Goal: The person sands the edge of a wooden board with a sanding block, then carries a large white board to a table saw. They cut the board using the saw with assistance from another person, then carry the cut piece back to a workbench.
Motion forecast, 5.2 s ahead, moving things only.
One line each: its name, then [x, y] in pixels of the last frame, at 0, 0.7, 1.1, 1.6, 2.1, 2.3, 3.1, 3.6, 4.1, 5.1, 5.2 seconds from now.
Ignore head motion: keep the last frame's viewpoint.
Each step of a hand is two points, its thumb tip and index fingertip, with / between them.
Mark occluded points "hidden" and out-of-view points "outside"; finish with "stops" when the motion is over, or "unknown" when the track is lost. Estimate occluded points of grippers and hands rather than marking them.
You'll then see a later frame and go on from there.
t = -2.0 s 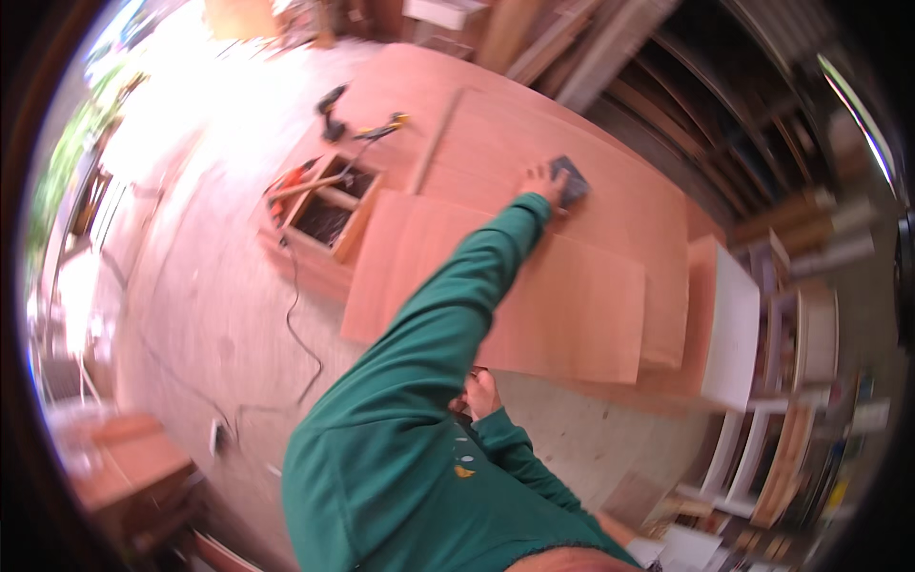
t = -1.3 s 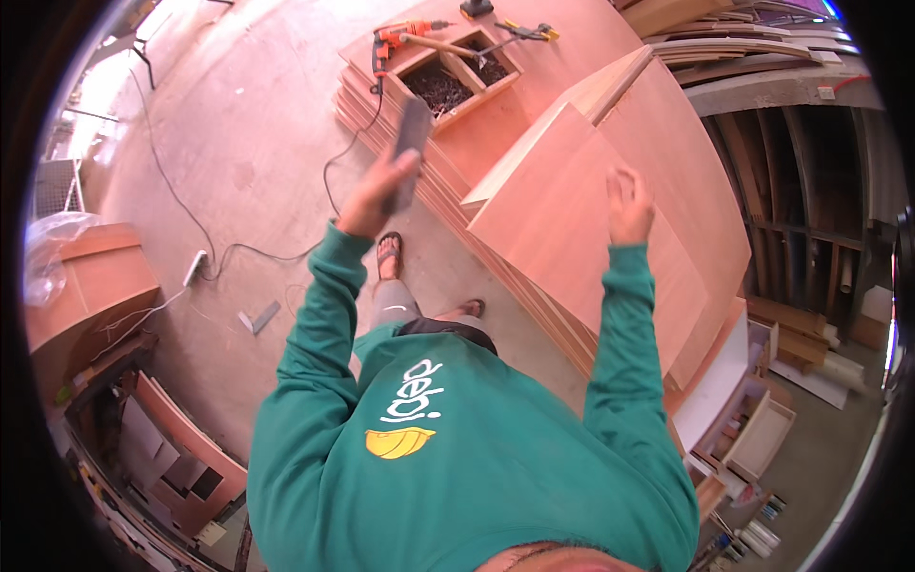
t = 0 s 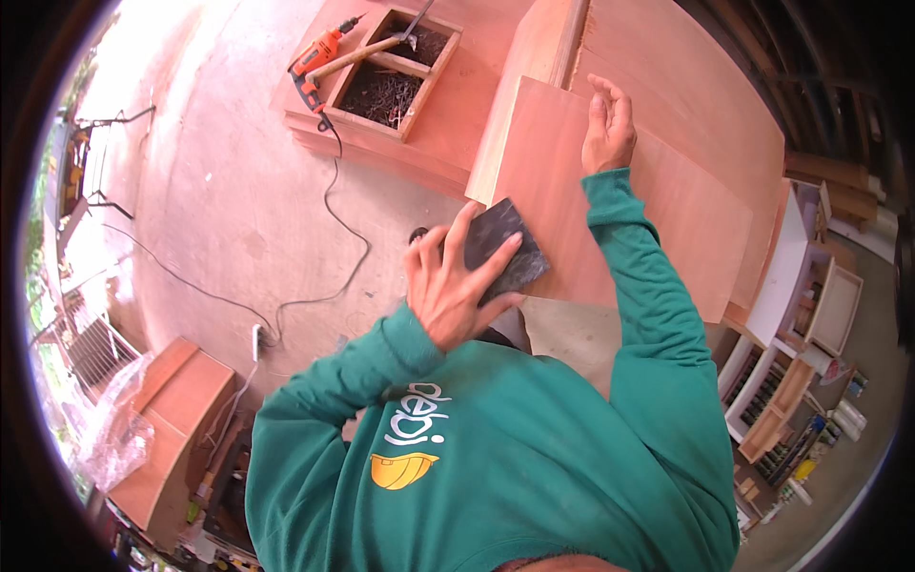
dark gray sanding block: [505, 250] [466, 250] [510, 24] [507, 267] [493, 11] [525, 86] [465, 313] [398, 202] [511, 86] [666, 56] [666, 56]
white-faced plywood board marked 80: [608, 207] [608, 207] [608, 207] [608, 207] [608, 207] [608, 207] [608, 207] [608, 207] [608, 207] [627, 197] [628, 199]
left hand: [510, 298]/[516, 234] [460, 234]/[459, 207] [513, 13]/[491, 13] [503, 315]/[520, 255] [502, 3]/outside [526, 83]/[512, 68] [460, 305]/[457, 274] [355, 191]/[420, 174] [484, 64]/[465, 22] [470, 104]/[458, 107] [474, 113]/[463, 113]
right hand: [600, 97]/[601, 81] [564, 98]/[571, 82] [545, 101]/[557, 83] [581, 99]/[577, 85] [601, 93]/[600, 80] [580, 83]/[584, 78] [583, 84]/[586, 78] [597, 156]/[621, 134] [618, 338]/[614, 335] [718, 244]/[725, 259] [718, 245]/[726, 262]

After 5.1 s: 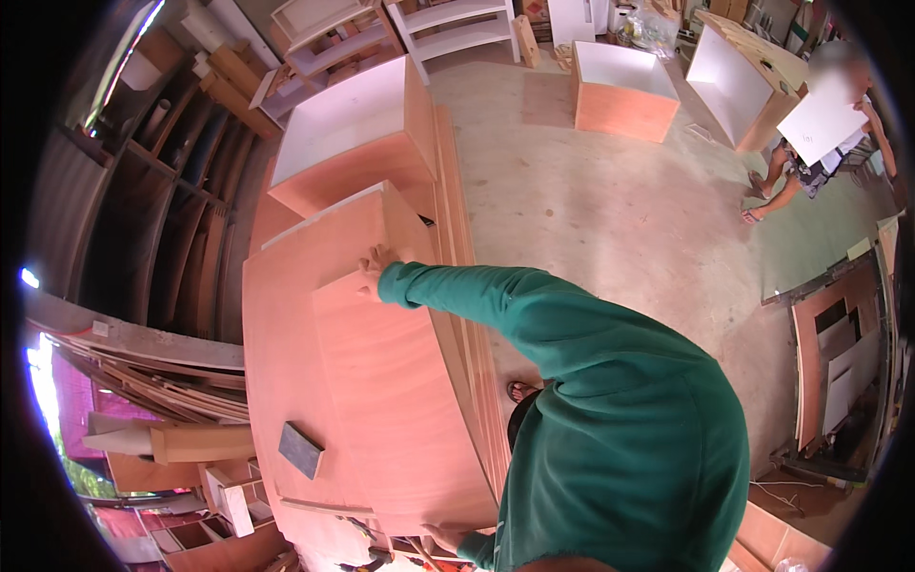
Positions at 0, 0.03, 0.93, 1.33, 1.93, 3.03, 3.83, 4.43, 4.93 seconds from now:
white-faced plywood board marked 80: [400, 400] [401, 398] [572, 181] [582, 121] [583, 63] [602, 54] [622, 63] [624, 64] [620, 69]
left hand: [419, 529]/[426, 518] [422, 526]/[428, 515] [430, 246]/[435, 236] [455, 154]/[467, 165] [471, 53]/[473, 54] [544, 45]/[534, 48] [570, 58]/[556, 61] [564, 51]/[556, 51] [565, 48]/[560, 48]
right hand: [363, 287]/[367, 260] [364, 283]/[368, 255] [604, 94]/[582, 100] [668, 78]/[657, 80] [671, 71]/[677, 77] [652, 64]/[661, 71] [659, 67]/[664, 71] [657, 75]/[663, 82] [648, 82]/[643, 87]

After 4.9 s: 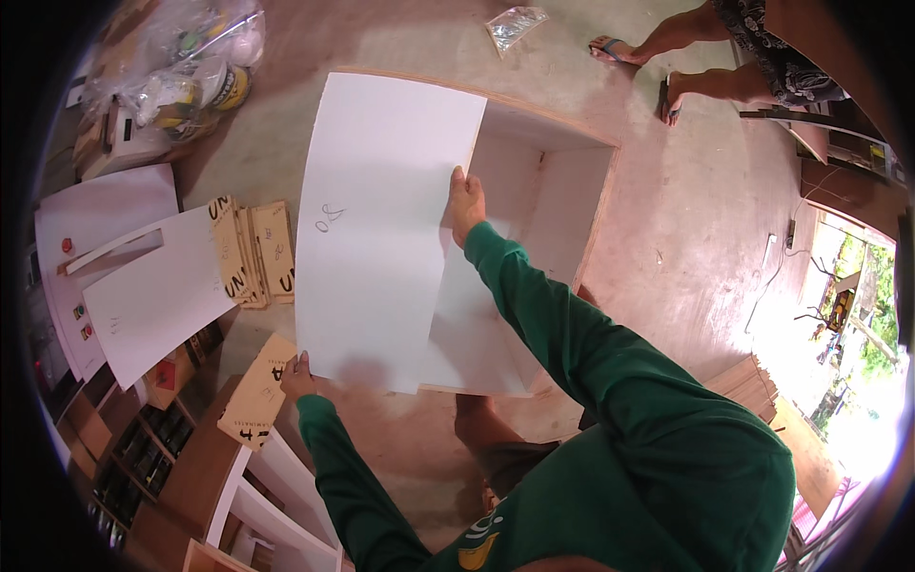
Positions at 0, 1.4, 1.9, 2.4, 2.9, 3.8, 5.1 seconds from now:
white-faced plywood board marked 80: [380, 229] [378, 263] [377, 241] [365, 245] [365, 245] [365, 245] hidden
white-faced plywood board marked 101: [836, 57] [836, 57] [836, 57] [816, 43] [694, 7] [816, 345] [832, 369]
left hand: [304, 353]/[297, 355] [320, 360]/[304, 343] [317, 366]/[291, 356] [494, 316]/[453, 295] [547, 190]/[500, 164] [759, 376]/[757, 349] [820, 370]/[815, 362]
right hand: [459, 168]/[455, 178] [469, 155]/[475, 156] [425, 318]/[440, 295] [865, 151]/[877, 157] [790, 84]/[769, 83] [803, 471]/[802, 468] [822, 420]/[816, 423]

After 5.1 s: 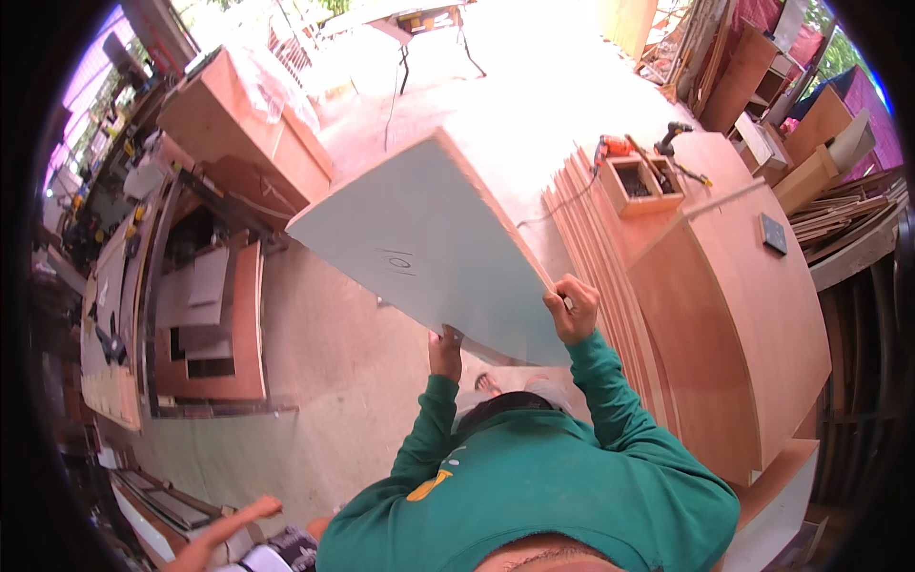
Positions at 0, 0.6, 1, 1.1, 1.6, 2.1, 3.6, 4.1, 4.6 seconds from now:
white-faced plywood board marked 101: [433, 255] [500, 88] [486, 64] [482, 58] [467, 36] [484, 13] [499, 7] outside outside
left hand: [449, 327]/[449, 318] [452, 133]/[446, 139] [434, 49]/[440, 50] [429, 40]/[437, 41] [430, 4]/[440, 5] outside outside [462, 3]/[467, 10] [464, 4]/[468, 12]
right hand: [545, 292]/[560, 301] [562, 96]/[549, 105] [527, 76]/[516, 77] [517, 72]/[507, 72] [507, 46]/[497, 46] [532, 10]/[527, 16] [532, 7]/[535, 14] outside outside

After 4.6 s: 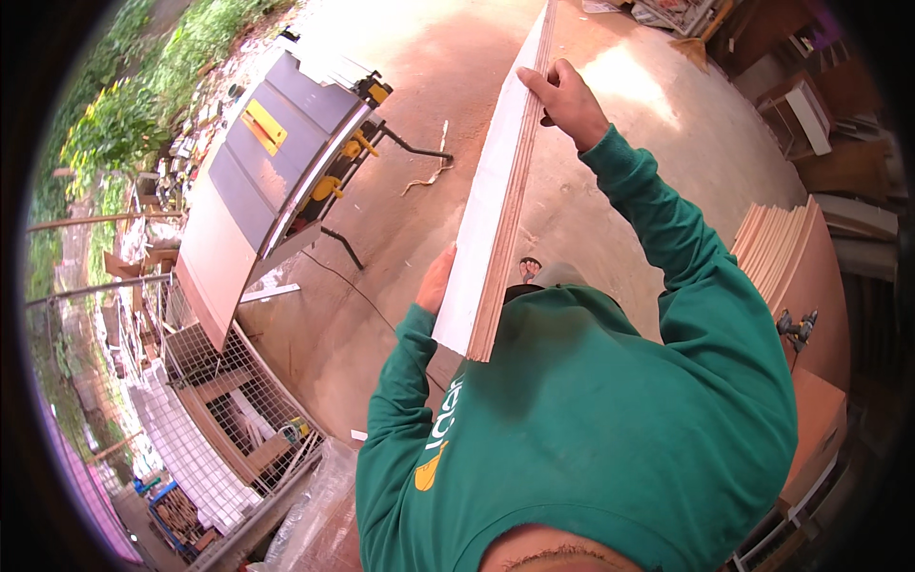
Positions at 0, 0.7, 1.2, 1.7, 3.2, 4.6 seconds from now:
white-faced plywood board marked 101: [496, 200] [404, 175] [361, 206] [376, 172] [375, 159] [357, 160]
left hand: [453, 248]/[474, 253] [382, 254]/[399, 242] [365, 276]/[361, 275] [383, 236]/[368, 238] [311, 230]/[313, 226] [400, 265]/[422, 271]
right hand: [521, 72]/[544, 86] [378, 59]/[401, 63] [378, 146]/[397, 148] [398, 123]/[415, 123] [313, 123]/[306, 107] [303, 129]/[298, 114]

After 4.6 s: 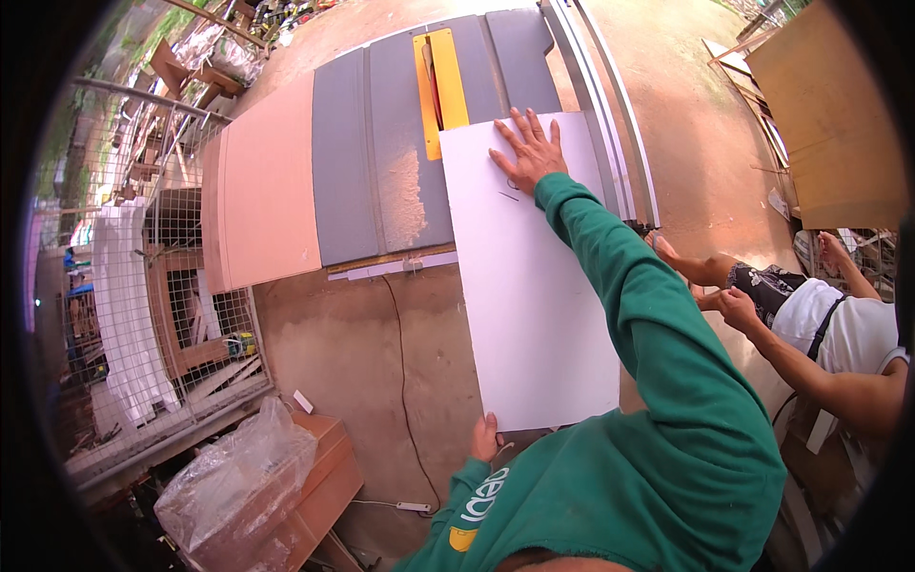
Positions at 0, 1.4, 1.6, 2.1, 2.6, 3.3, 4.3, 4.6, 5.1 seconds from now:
white-faced plywood board marked 101: [532, 272] [528, 237] [526, 232] [522, 219] [517, 196] [512, 180] [508, 167] [508, 159] [502, 134]
left hand: [489, 413]/[501, 419] [485, 377]/[497, 383] [483, 373]/[495, 379] [476, 359]/[491, 368] [471, 340]/[486, 352] [468, 320]/[480, 331] [535, 304]/[544, 318] [532, 292]/[541, 307] [528, 270]/[537, 287]

